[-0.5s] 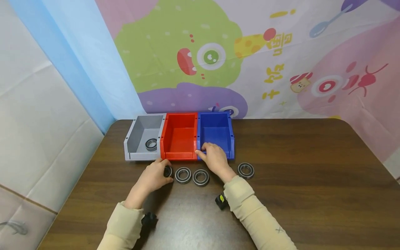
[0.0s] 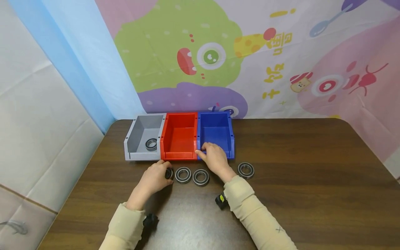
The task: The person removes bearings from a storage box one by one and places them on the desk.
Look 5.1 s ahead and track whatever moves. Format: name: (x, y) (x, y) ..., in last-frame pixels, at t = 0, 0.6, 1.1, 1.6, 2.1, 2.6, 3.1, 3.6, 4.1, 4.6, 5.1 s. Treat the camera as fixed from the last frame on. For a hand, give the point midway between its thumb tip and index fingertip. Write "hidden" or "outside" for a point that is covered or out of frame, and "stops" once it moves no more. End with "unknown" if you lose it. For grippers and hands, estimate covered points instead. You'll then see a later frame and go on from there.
black and silver ball bearing: (151, 144) (151, 144) (151, 144) (151, 144) (151, 144) (153, 142) (152, 142) (151, 143) (147, 142) (142, 151) (147, 169)
left hand: (171, 172) (171, 172) (171, 172) (171, 172) (153, 147) (156, 140) (156, 141) (153, 141) (149, 139) (146, 148) (151, 167)

